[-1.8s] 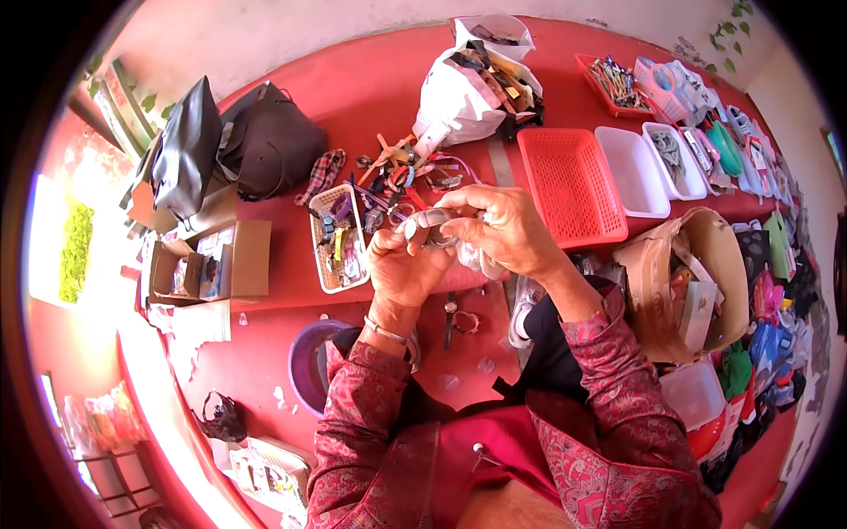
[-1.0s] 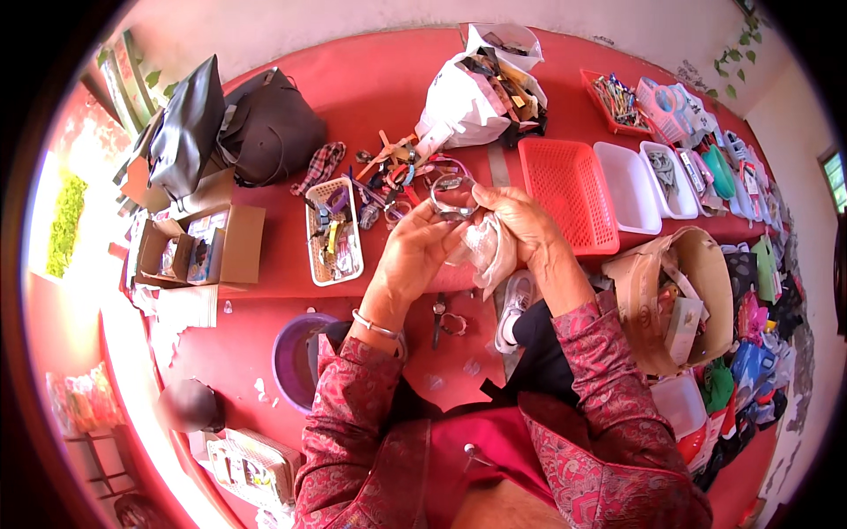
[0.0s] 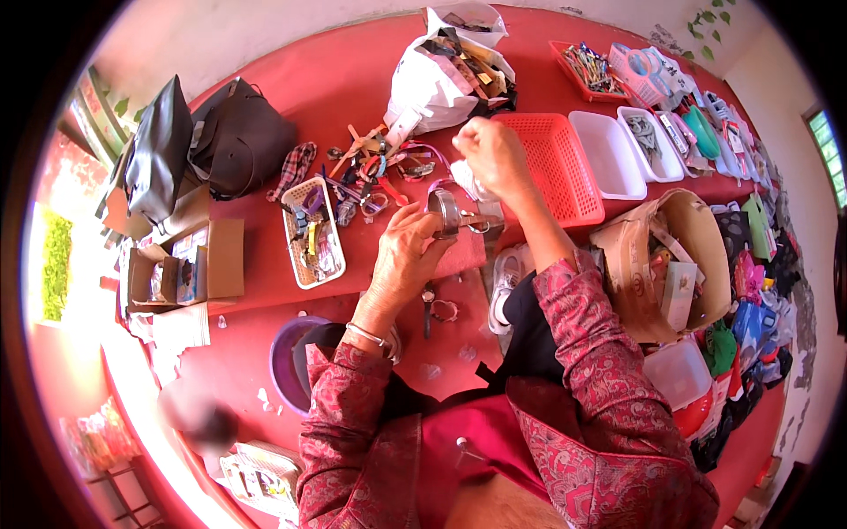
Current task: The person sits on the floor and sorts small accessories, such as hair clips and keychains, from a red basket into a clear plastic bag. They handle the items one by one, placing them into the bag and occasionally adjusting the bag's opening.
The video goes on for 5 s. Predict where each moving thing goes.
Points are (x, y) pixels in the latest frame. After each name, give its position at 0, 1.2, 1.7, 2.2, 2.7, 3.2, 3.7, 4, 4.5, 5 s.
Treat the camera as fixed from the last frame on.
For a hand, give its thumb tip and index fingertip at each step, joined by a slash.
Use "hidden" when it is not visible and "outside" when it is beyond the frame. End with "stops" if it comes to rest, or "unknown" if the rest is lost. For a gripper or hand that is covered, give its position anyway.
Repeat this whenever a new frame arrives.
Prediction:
white wiping cloth: (471, 180) (453, 235) (434, 224) (419, 196) (454, 241) (461, 227) (462, 238) (471, 214) (453, 249) (438, 255)
silver bangle watch: (443, 212) (403, 197) (409, 189) (413, 192) (399, 187) (420, 196) (428, 209) (421, 216) (413, 209) (409, 209)
left hand: (453, 239)/(443, 229) (377, 203)/(390, 194) (375, 197)/(394, 187) (385, 196)/(401, 188) (365, 196)/(385, 181) (390, 199)/(410, 189) (411, 201)/(431, 202) (406, 206)/(422, 200) (383, 194)/(404, 188) (375, 194)/(396, 189)
right hand: (460, 136)/(468, 144) (420, 205)/(420, 190) (428, 198)/(419, 174) (426, 173)/(423, 163) (435, 169)/(428, 189) (440, 179)/(427, 182) (430, 197)/(431, 197) (455, 159)/(455, 164) (436, 227)/(434, 220) (429, 239)/(428, 235)

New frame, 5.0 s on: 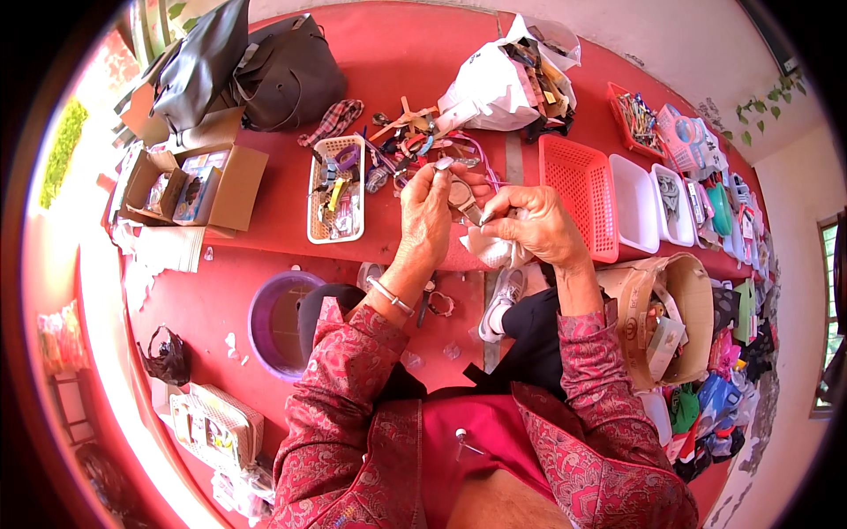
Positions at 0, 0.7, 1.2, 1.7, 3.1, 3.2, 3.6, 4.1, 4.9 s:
white wiping cloth: (492, 246) (510, 246) (461, 223) (485, 260) (456, 197) (506, 170) (524, 178) (546, 188) (539, 185)
silver bangle watch: (461, 194) (472, 202) (457, 202) (465, 201) (342, 216) stops
left hand: (445, 168)/(464, 171) (457, 182)/(479, 186) (446, 185)/(467, 186) (452, 198)/(468, 192) (401, 176)/(396, 148) (364, 157)/(365, 142) (454, 202)/(471, 206) (477, 173)/(475, 151) (393, 146)/(400, 136)
right hand: (489, 228)/(489, 224) (499, 205)/(493, 202) (463, 202)/(460, 191) (465, 229)/(462, 223) (442, 156)/(446, 167) (514, 128)/(510, 140) (454, 210)/(456, 202) (566, 147)/(565, 155) (499, 222)/(501, 221)

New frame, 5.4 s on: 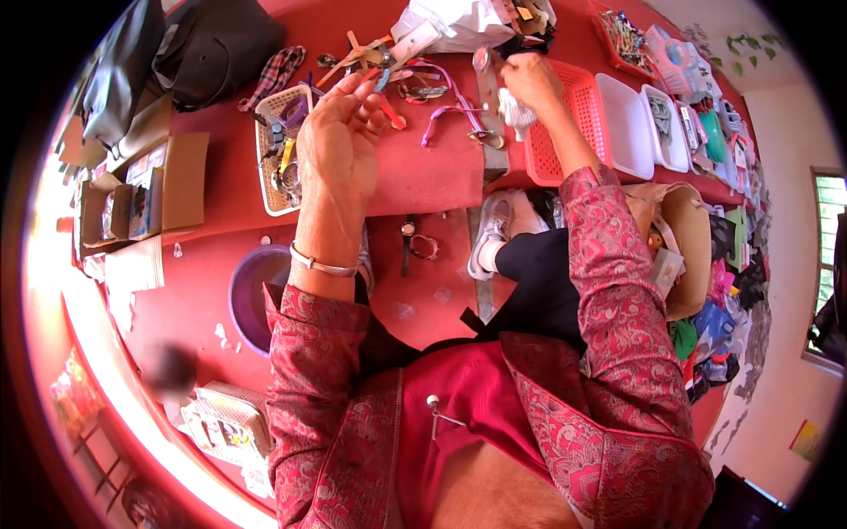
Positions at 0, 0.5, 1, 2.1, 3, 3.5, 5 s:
white wiping cloth: (515, 111) (492, 153) (456, 221) (533, 89) (433, 101) (534, 133) (445, 200)
brown leather strap watch: (483, 62) (430, 110) (401, 139) (466, 153) (447, 130) (460, 140) (389, 104)
left hand: (346, 96)/(358, 79) (409, 108)/(428, 118) (372, 104)/(378, 97) (469, 154)/(475, 126) (446, 155)/(445, 111) (466, 167)/(480, 111) (393, 100)/(414, 135)
right hand: (507, 67)/(508, 70) (451, 113)/(459, 118) (425, 168)/(434, 154) (555, 47)/(555, 53) (432, 115)/(436, 107) (513, 85)/(494, 57) (418, 144)/(412, 155)

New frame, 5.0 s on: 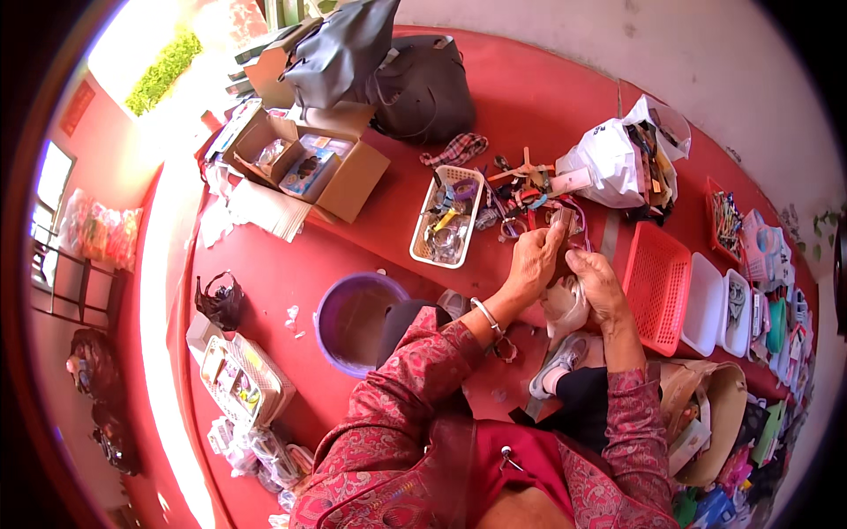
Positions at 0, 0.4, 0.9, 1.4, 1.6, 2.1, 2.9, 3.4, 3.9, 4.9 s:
white wiping cloth: (565, 307) (575, 300) (595, 298) (596, 292) (605, 288) (573, 285) (470, 234) (512, 256) (557, 280) (589, 303)
brown leather strap watch: (564, 227) (569, 227) (566, 241) (579, 251) (595, 246) (569, 228) (467, 195) stops
left hand: (562, 225)/(562, 254) (554, 224)/(564, 234) (554, 226)/(566, 226) (567, 259)/(571, 265) (571, 250)/(586, 264) (555, 263)/(547, 257) (534, 283)/(535, 243) (537, 288)/(539, 252) (564, 319)/(566, 313) (548, 341)/(538, 334)
right hand: (565, 262)/(557, 267) (565, 265)/(565, 275) (595, 252)/(581, 241) (589, 246)/(582, 246) (600, 238)/(595, 236) (566, 242)/(562, 245) (472, 206)/(477, 207) (466, 226)/(468, 215) (556, 251)/(554, 255) (597, 287)/(600, 287)

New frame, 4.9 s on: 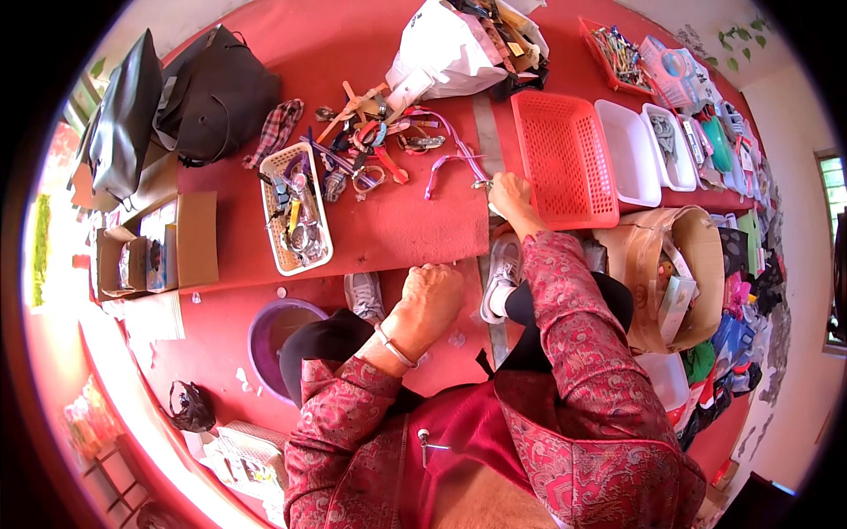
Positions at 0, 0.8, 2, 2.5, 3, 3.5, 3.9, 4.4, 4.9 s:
white wiping cloth: (495, 208) (456, 255) (474, 249) (437, 254) (328, 244) (329, 237) (380, 208) (445, 175) (458, 164)
gold watch with green strap: (483, 184) (366, 263) (265, 282) (246, 306) (258, 235) (281, 219) hidden hidden hidden
light blue watch: (380, 135) (380, 135) (380, 135) (380, 135) (380, 135) (380, 135) (378, 139) (408, 164) (417, 124)
left hand: (459, 292)/(444, 290) (423, 197)/(438, 193) (376, 186)/(391, 176) (381, 196)/(393, 184) (374, 262)/(338, 212) (410, 259)/(391, 204) (438, 261)/(442, 219) (470, 254)/(480, 233) (488, 244)/(494, 238)
right hand: (495, 187)/(499, 184) (433, 208)/(440, 222) (436, 193)/(447, 200) (410, 203)/(412, 215) (308, 217)/(327, 225) (303, 210)/(316, 212) (392, 140)/(387, 125) (429, 155)/(433, 154) (448, 113)/(444, 128)

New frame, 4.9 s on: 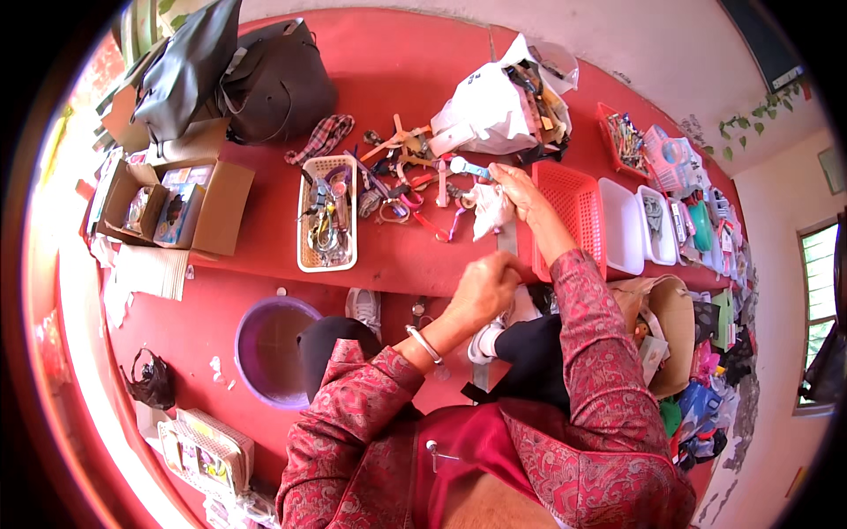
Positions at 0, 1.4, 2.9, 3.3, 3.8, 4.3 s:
white wiping cloth: (488, 209) (498, 247) (354, 249) (392, 245) (463, 228) (459, 204)
light blue watch: (464, 167) (506, 260) (326, 189) stops
left hand: (513, 272)/(517, 270) (510, 275)/(507, 276) (442, 253)/(434, 194) (489, 277)/(497, 235) (475, 332)/(474, 329) (474, 332)/(471, 326)
right hand: (491, 164)/(484, 176) (493, 198)/(496, 200) (338, 216)/(339, 202) (382, 213)/(379, 216) (455, 199)/(463, 206) (463, 176)/(465, 181)

